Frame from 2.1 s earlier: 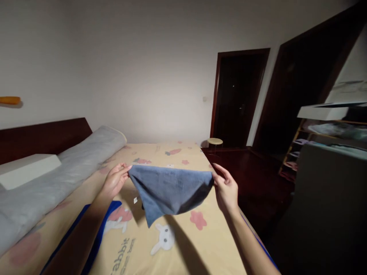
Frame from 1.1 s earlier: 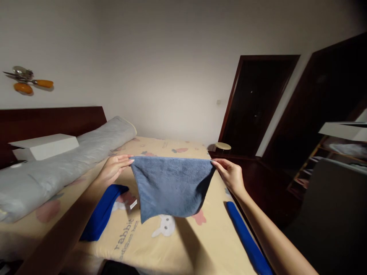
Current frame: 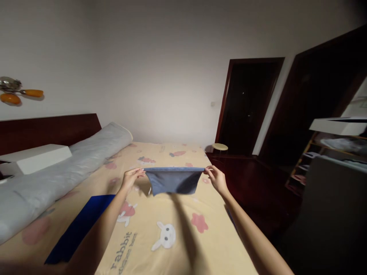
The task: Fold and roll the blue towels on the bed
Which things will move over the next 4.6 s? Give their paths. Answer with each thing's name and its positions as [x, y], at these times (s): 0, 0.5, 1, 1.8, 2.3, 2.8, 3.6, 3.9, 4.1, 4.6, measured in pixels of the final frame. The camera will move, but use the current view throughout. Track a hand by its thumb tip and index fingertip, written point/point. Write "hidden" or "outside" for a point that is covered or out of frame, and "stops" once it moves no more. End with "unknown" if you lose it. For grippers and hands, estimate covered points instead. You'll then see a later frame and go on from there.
grey-blue towel with white lettering: [174, 180] [173, 227] [173, 239] [173, 238] [173, 239] [172, 240] [174, 231] [173, 231] [172, 234] [174, 225]
right hand: [205, 169]/[205, 172] [208, 258]/[205, 260] outside [189, 262]/[194, 246] [184, 253]/[182, 236] [181, 250]/[181, 235] [171, 249]/[169, 233] [182, 237]/[184, 225] [185, 233]/[195, 227] [174, 242]/[171, 225]

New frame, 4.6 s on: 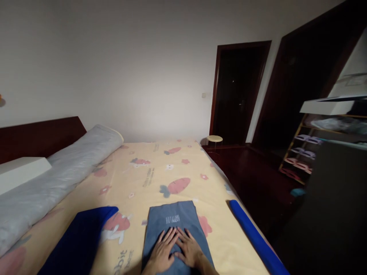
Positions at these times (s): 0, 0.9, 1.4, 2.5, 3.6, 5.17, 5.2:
grey-blue towel with white lettering: [175, 233] [175, 233] [174, 236] [174, 234] [175, 251] [174, 243] [175, 243]
left hand: [171, 253]/[178, 234] [168, 241]/[175, 227] [158, 230]/[155, 219] [157, 216]/[155, 207] outside outside/[141, 274] outside/[141, 274]
right hand: [176, 254]/[170, 234] [173, 246]/[169, 230] [183, 223]/[191, 214] [186, 209]/[192, 202] outside/[193, 273] outside/[209, 267] outside/[209, 265]

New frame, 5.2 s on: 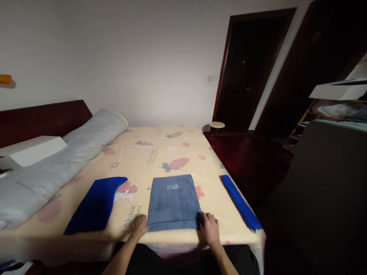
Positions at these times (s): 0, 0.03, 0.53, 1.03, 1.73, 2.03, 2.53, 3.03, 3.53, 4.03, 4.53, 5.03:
left hand: [147, 226]/[148, 220] [147, 226]/[148, 220] [163, 221]/[155, 222] [168, 225]/[168, 217] [154, 223]/[154, 225] [151, 232]/[153, 223] [147, 232]/[152, 226] [146, 230]/[152, 227] [146, 223]/[147, 224] [155, 223]/[157, 223] [169, 221]/[172, 221] [163, 226]/[170, 221]
right hand: [204, 222]/[200, 218] [204, 223]/[200, 217] [191, 220]/[195, 221] [185, 224]/[181, 220] [193, 222]/[192, 223] [198, 223]/[198, 223] [204, 229]/[200, 224] [204, 226]/[200, 226] [201, 219]/[200, 219] [196, 220]/[193, 219] [185, 222]/[179, 218] [183, 227]/[178, 222]

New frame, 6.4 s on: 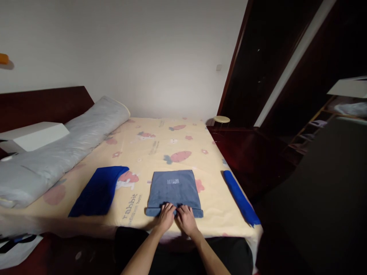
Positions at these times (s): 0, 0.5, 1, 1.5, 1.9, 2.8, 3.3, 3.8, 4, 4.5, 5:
left hand: [170, 213]/[176, 209] [173, 210]/[176, 205] [159, 210]/[159, 200] [165, 210]/[163, 200] [168, 208]/[172, 202] [167, 207]/[169, 199] [161, 209]/[165, 204] [155, 215]/[161, 208] [155, 215]/[161, 211] [152, 211]/[155, 211] [166, 209]/[171, 204]
right hand: [179, 213]/[176, 211] [187, 210]/[183, 203] [189, 209]/[190, 200] [184, 206]/[185, 198] [176, 209]/[172, 201] [180, 207]/[178, 200] [194, 209]/[189, 204] [196, 215]/[189, 208] [195, 215]/[191, 213] [195, 210]/[192, 208] [180, 211]/[174, 205]

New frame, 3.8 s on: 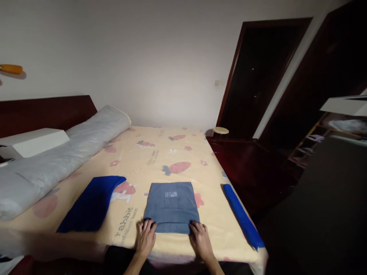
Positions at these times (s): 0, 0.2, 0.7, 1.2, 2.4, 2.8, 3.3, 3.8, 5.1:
left hand: [151, 232]/[157, 224] [150, 232]/[157, 227] [147, 228]/[151, 228] [162, 226]/[168, 220] [163, 226]/[168, 218] [158, 223]/[158, 215] [167, 220]/[168, 211] [163, 218]/[168, 213] [152, 214]/[156, 206]
right hand: [195, 234]/[188, 225] [193, 234]/[189, 231] [194, 228]/[191, 225] [178, 228]/[172, 221] [186, 219]/[184, 215] [191, 218]/[190, 213] [184, 218]/[182, 214] [178, 216]/[175, 210] [183, 210]/[182, 203]

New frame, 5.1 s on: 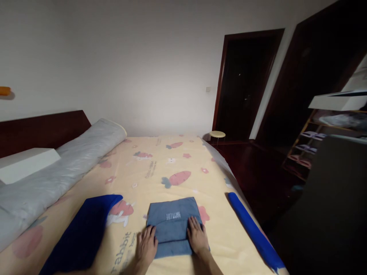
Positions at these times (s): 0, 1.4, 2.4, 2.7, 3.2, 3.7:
left hand: [153, 237]/[157, 227] [166, 234]/[169, 223] [168, 236]/[170, 218] [165, 225]/[164, 212] [157, 220]/[155, 211] [158, 216]/[157, 207]
right hand: [187, 228]/[186, 219] [184, 226]/[181, 221] [177, 228]/[177, 218] [185, 222]/[187, 213] [188, 217]/[190, 209] [187, 211]/[188, 202]

